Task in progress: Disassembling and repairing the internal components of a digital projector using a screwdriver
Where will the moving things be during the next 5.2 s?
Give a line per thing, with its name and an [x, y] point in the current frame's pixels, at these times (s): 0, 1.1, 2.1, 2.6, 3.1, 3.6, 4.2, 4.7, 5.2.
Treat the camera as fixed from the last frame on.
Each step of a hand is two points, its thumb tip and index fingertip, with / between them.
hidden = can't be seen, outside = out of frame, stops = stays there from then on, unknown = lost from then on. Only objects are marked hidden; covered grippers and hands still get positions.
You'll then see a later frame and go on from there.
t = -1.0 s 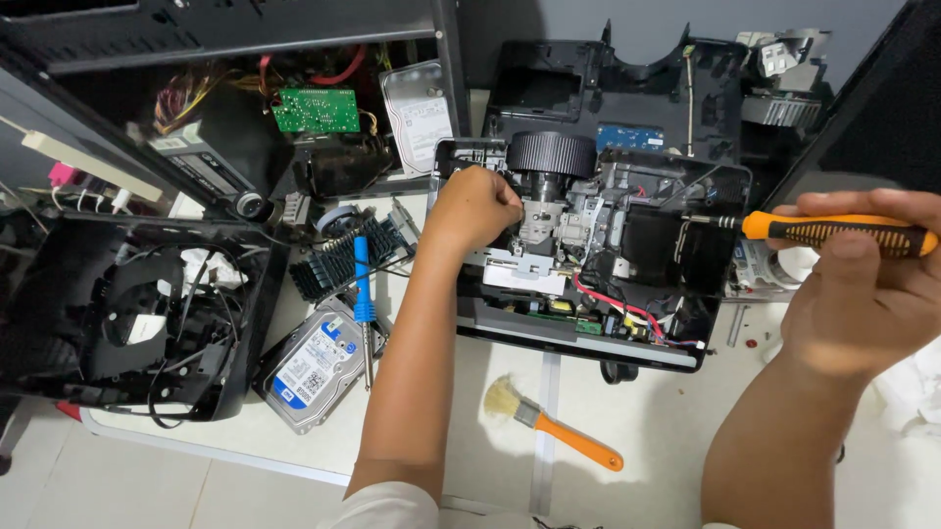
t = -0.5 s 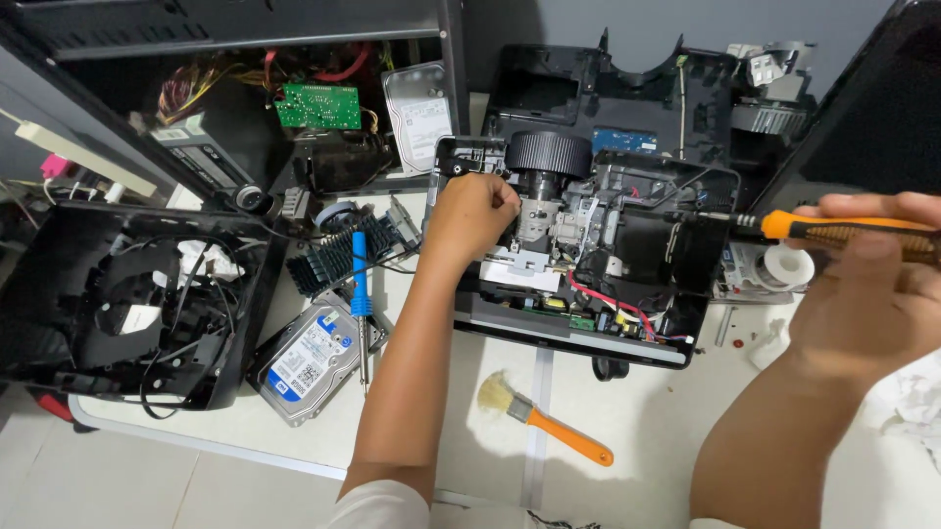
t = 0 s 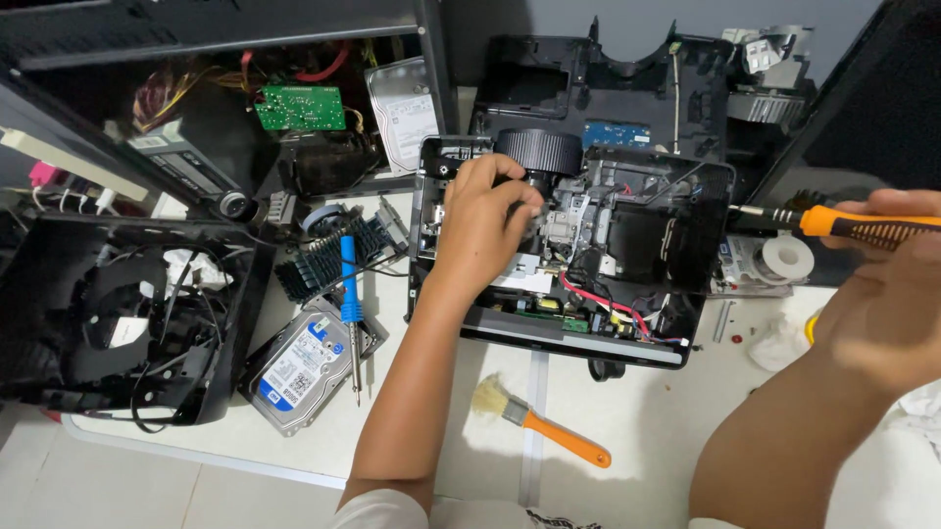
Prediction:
orange and black screwdriver: [853, 225] [840, 230] [630, 222] [617, 219] [612, 216] [642, 177] [673, 226] [669, 217] [704, 223]
white ribbon cable: [579, 225] [579, 225] [579, 225] [579, 225] [579, 225] [638, 129] [577, 239] stops
left hand: [531, 206]/[536, 205] [496, 217]/[505, 217] [497, 214]/[508, 214] [505, 217]/[506, 217] [507, 218]/[508, 220] [506, 219]/[506, 220] [496, 214]/[506, 218] [380, 193]/[388, 190] [421, 244]/[425, 251]
right hand: [931, 244]/[895, 219] [914, 239]/[877, 209] [621, 228]/[630, 205] [607, 222]/[612, 206] [600, 220]/[612, 191] [660, 195]/[675, 163] [690, 221]/[700, 184] [690, 214]/[713, 176] [750, 222]/[759, 187]

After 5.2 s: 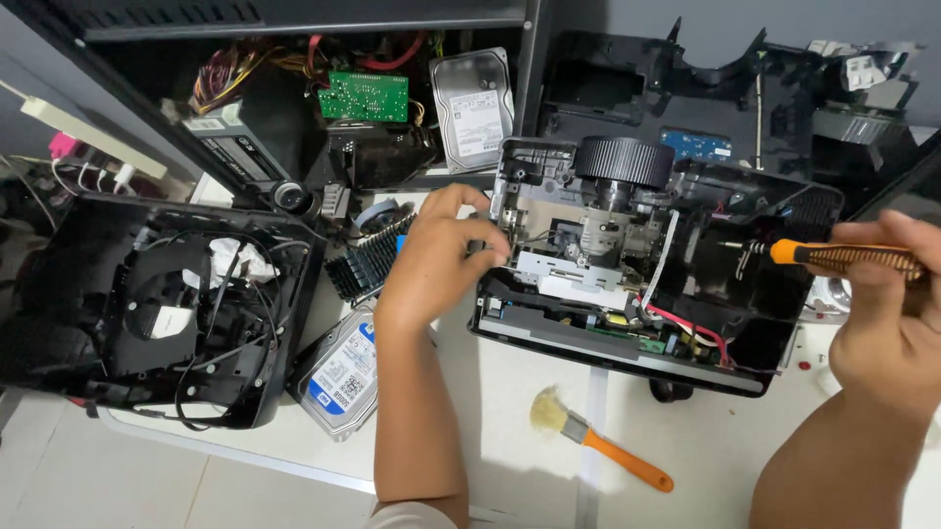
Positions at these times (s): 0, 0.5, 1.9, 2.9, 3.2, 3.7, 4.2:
orange and black screwdriver: [820, 254] [851, 251] [812, 277] [797, 284] stops
left hand: [497, 253]/[502, 261] [519, 260]/[526, 273] [530, 256]/[531, 273] [533, 252]/[529, 268] [532, 256]/[532, 271] stops
right hand: [880, 259]/[893, 222] [912, 259]/[926, 218] [844, 277]/[861, 251] [823, 288]/[826, 259] [826, 293]/[832, 259] [820, 292]/[831, 258] [819, 286]/[835, 258]

